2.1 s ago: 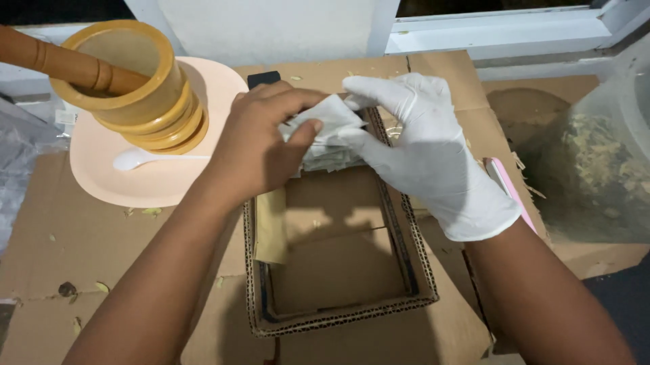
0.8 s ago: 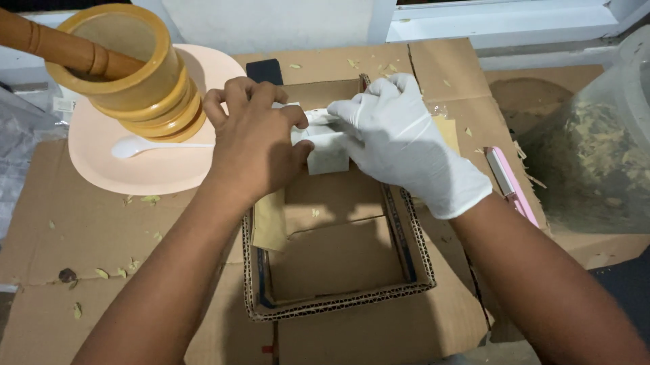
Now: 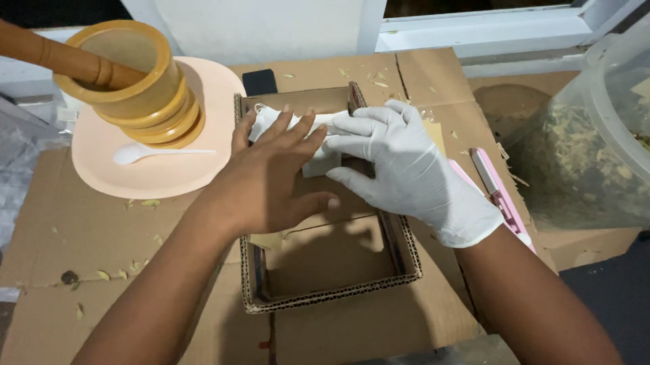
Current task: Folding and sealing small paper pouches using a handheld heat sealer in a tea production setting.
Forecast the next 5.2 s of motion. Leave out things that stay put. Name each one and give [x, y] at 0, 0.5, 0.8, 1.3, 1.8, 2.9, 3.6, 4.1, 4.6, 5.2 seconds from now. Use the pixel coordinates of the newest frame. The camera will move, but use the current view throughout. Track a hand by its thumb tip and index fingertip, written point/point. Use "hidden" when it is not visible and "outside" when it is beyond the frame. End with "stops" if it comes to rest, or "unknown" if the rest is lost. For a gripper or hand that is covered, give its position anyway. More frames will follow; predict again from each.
pink heat sealer: [502, 201] [502, 201] [499, 171] [494, 196] [500, 144] [348, 130] [340, 132] [340, 133] [336, 137] [335, 138]
left hand: [339, 206]/[326, 125] [372, 147]/[377, 129] [466, 197]/[481, 128] [470, 218]/[492, 182] [439, 147]/[464, 101] [300, 156]/[301, 152] [302, 149]/[299, 148] [295, 153]/[298, 151] [296, 155]/[299, 150] [303, 158]/[302, 149]
right hand: [335, 168]/[325, 150] [387, 145]/[390, 124] [484, 159]/[511, 174] [485, 214]/[506, 209] [505, 166]/[514, 152] [346, 145]/[340, 114] [342, 146]/[333, 116] [342, 151]/[336, 106] [341, 153]/[331, 115] [340, 153]/[330, 114]

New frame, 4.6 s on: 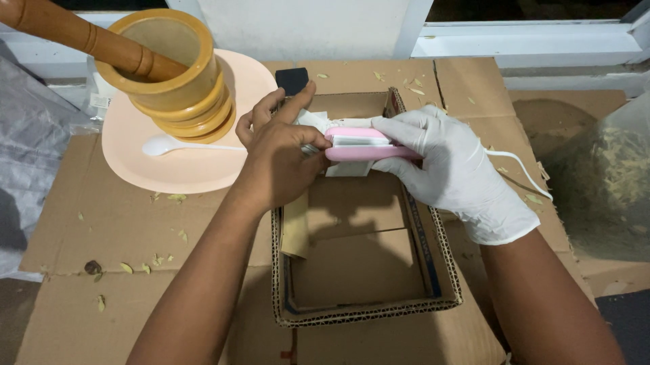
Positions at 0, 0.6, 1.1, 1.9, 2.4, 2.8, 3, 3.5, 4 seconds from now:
left hand: [328, 161]/[332, 156] [335, 165]/[336, 156] [337, 167]/[336, 157] [348, 175]/[336, 144] [346, 166]/[346, 144] [346, 167]/[345, 144] [346, 169]/[345, 146] [346, 168]/[343, 146] [342, 169]/[341, 150]

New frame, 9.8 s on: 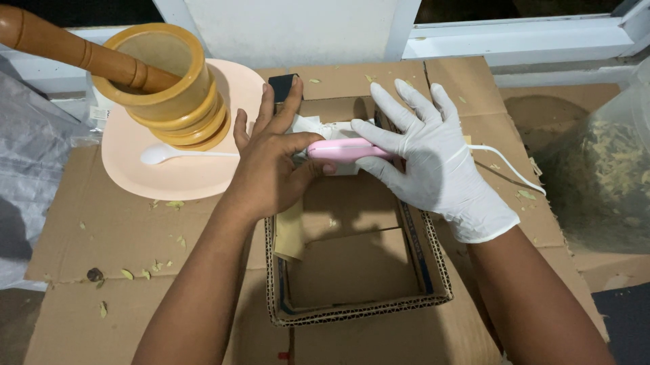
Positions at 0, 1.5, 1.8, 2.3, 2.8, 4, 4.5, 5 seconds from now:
pink heat sealer: [356, 150] [356, 150] [356, 150] [355, 152] [355, 152] [359, 149] [372, 132] [471, 153]
left hand: [333, 167]/[332, 155] [333, 168]/[330, 160] [332, 168]/[331, 158] [332, 169]/[332, 162] [331, 169]/[332, 158] [334, 173]/[328, 144] [339, 167]/[319, 95] [447, 158]/[439, 76]
right hand: [361, 161]/[352, 125] [360, 162]/[354, 124] [362, 161]/[354, 126] [361, 162]/[352, 127] [360, 164]/[352, 129] [360, 167]/[358, 125] [369, 155]/[374, 113] [455, 175]/[476, 134]

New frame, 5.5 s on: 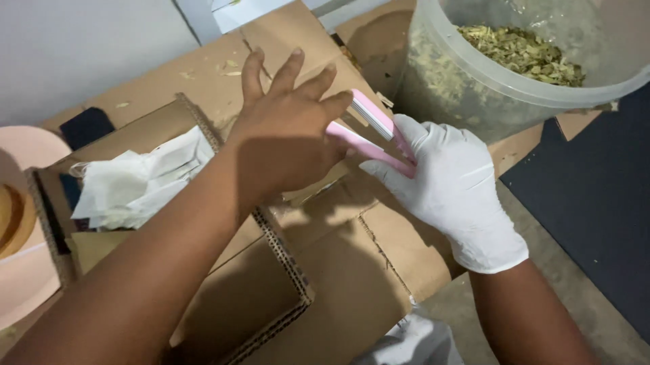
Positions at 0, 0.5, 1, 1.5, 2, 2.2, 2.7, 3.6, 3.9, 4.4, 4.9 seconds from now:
pink heat sealer: [384, 143] [377, 143] [318, 211] stops
kraft paper pouch: [315, 185] [315, 185] [308, 145] [218, 107] [108, 203] [137, 232] [138, 219] [97, 189] [118, 186] [143, 218] [141, 213]
left hand: [349, 146]/[350, 97] [318, 175]/[314, 108] [281, 138]/[295, 98] [148, 78]/[121, 39] [63, 255]/outside [115, 252]/[55, 158] [127, 217]/[74, 198] [69, 217]/[47, 175] [84, 226]/[7, 187] [136, 233]/[110, 174] [115, 227]/[82, 186]
right hand: [369, 162]/[407, 151] [365, 166]/[390, 119] [310, 156]/[334, 139] [270, 136]/[268, 90] [94, 162]/[38, 103] [112, 206]/[2, 169] [123, 209]/[80, 160] [128, 223]/[101, 171] [153, 151]/[119, 137] [123, 229]/[90, 202] [144, 189]/[97, 171]

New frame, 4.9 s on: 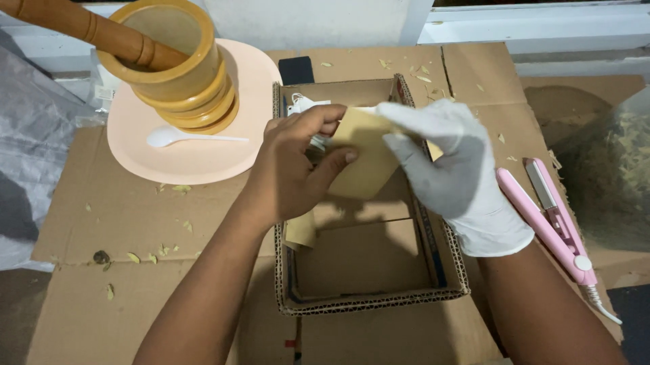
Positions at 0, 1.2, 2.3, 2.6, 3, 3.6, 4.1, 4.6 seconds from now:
kraft paper pouch: [364, 154] [354, 170] [347, 175] [364, 142] [367, 129] [364, 147] [354, 135] [357, 134]
left hand: [356, 154]/[344, 114] [362, 158]/[356, 128] [360, 157]/[360, 158] [362, 183]/[365, 136] [347, 165]/[354, 143] [358, 171]/[359, 137] [374, 185]/[328, 70] [364, 186]/[336, 85]
right hand: [391, 137]/[387, 109] [376, 153]/[371, 120] [373, 153]/[377, 137] [400, 125]/[402, 99] [402, 131]/[422, 73] [382, 147]/[391, 87] [362, 141]/[375, 60] [353, 146]/[366, 50]

